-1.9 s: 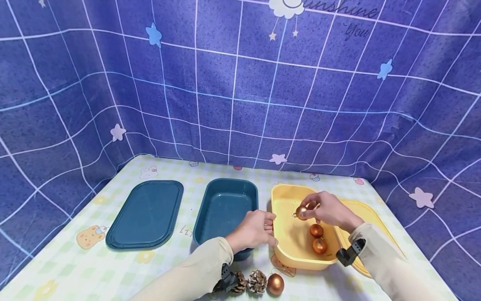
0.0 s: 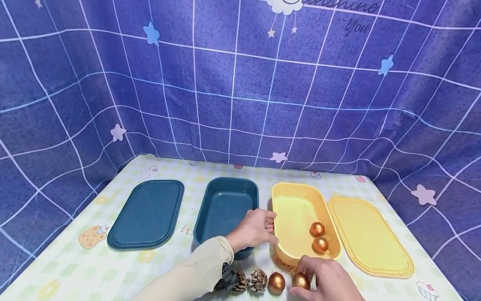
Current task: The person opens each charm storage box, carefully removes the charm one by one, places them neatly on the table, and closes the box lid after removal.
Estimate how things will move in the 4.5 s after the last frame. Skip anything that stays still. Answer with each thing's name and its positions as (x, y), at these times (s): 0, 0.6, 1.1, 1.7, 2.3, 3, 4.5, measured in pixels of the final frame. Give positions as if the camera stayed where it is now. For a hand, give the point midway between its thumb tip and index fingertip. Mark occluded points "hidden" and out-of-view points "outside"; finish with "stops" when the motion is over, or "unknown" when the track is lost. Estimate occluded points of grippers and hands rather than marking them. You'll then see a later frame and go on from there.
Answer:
right hand: (288, 285) (286, 289) (284, 289) (291, 290) (289, 291) (291, 287) (316, 236)

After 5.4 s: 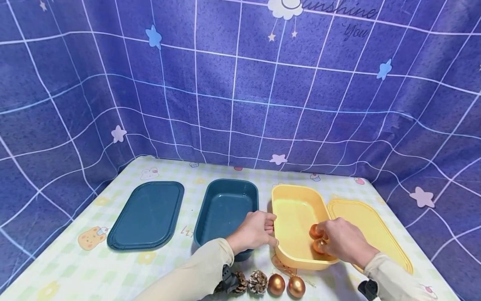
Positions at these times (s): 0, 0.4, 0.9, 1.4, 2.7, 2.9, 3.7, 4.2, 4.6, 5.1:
gold ball ornament: (320, 246) (319, 243) (319, 243) (317, 242) (316, 287) stops
right hand: (312, 244) (315, 247) (316, 246) (312, 247) (308, 289) (307, 293) (306, 290) (307, 287) (308, 286) (314, 271)

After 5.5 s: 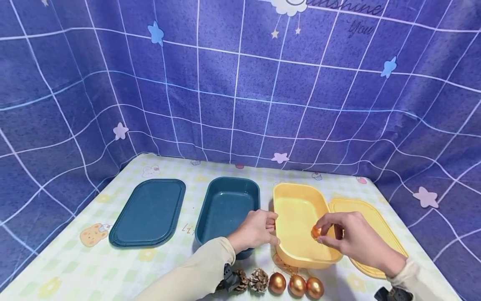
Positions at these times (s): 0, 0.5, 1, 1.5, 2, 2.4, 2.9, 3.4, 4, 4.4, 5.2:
gold ball ornament: (317, 232) (317, 232) (317, 232) (317, 232) (317, 230) (316, 227) (313, 219) (312, 218) (318, 229) (330, 240) (338, 267)
right hand: (310, 237) (310, 217) (306, 214) (312, 227) (312, 232) (310, 227) (307, 220) (305, 222) (310, 233) (322, 243) (330, 269)

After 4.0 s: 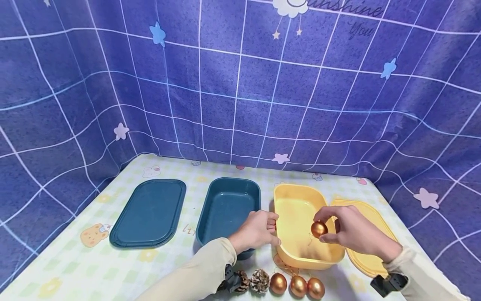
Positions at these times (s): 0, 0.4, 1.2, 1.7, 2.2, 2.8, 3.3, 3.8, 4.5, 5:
gold ball ornament: (319, 229) (331, 240) (339, 267) (340, 283) (336, 285) (334, 287) stops
right hand: (311, 233) (323, 244) (331, 269) (331, 285) (320, 291) (319, 292) (322, 290) (320, 296) stops

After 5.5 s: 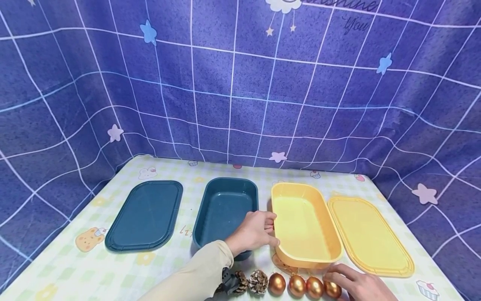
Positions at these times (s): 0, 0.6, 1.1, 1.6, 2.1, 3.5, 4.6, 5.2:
dark teal box lid: (146, 216) (146, 216) (146, 216) (146, 216) (146, 216) (146, 215) (133, 179) (171, 191)
left hand: (274, 230) (271, 226) (258, 219) (205, 201) (126, 200) (111, 215) (84, 174) (135, 174)
right hand: (318, 293) (321, 280) (295, 255) (223, 213) (167, 197) (146, 217) (157, 171) (199, 176)

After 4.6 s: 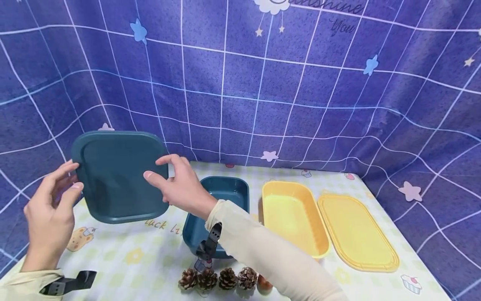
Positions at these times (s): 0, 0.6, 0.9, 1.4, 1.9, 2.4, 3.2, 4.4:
dark teal box lid: (122, 176) (160, 188) (181, 192) (212, 204) (217, 212) stops
left hand: (71, 171) (125, 172) (149, 175) (182, 186) (191, 194) (193, 197) (194, 196) (332, 220)
right hand: (146, 169) (189, 174) (208, 175) (233, 186) (238, 198) (237, 204) (238, 203) (353, 205)

